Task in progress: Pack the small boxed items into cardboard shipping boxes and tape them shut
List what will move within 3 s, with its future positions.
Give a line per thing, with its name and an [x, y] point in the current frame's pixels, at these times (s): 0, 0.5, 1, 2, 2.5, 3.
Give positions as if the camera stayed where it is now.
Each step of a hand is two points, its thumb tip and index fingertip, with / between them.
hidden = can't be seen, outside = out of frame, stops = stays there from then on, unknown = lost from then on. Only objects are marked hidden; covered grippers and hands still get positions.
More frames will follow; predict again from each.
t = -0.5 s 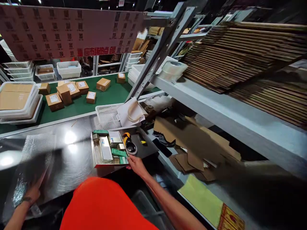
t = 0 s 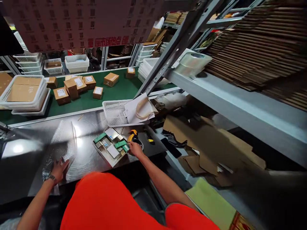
bubble wrap sheet: hidden [70, 160] [57, 163] [46, 153] [47, 164] [52, 170]
long white product box: [113, 151] [114, 148] [114, 148] [114, 148] [114, 148] [109, 144]
right hand: [130, 144]/[128, 144] [84, 162]/[74, 156] [82, 164]/[76, 156] [82, 162]/[80, 154] [96, 156]/[91, 152] [110, 150]/[111, 141]

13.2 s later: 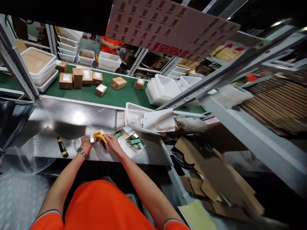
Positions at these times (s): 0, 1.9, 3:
yellow tape dispenser: [102, 140] [157, 145] [154, 147]
left hand: [89, 146]/[92, 138] [94, 141]/[92, 130] [93, 142]/[88, 133]
right hand: [104, 136]/[102, 138] [154, 146]/[155, 144] [127, 138]/[128, 130]

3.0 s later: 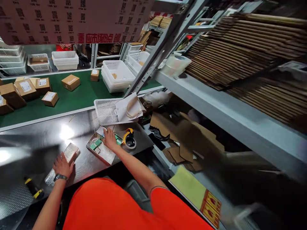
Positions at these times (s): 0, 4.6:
small green box: [95, 144] [91, 151]
small green box: [118, 139] [98, 137]
flat white-faced small box: [102, 132] [115, 112]
left hand: [70, 161]/[61, 154] [92, 154]/[89, 153]

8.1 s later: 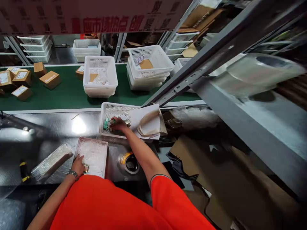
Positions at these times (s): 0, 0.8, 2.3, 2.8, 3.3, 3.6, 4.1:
long white product box: [52, 162] [52, 162] hidden hidden [78, 148] [81, 151] [80, 148]
bunch of small green and gold boxes: [106, 137] [114, 123] stops
left hand: [81, 166]/[83, 156] [76, 162]/[80, 156] unknown

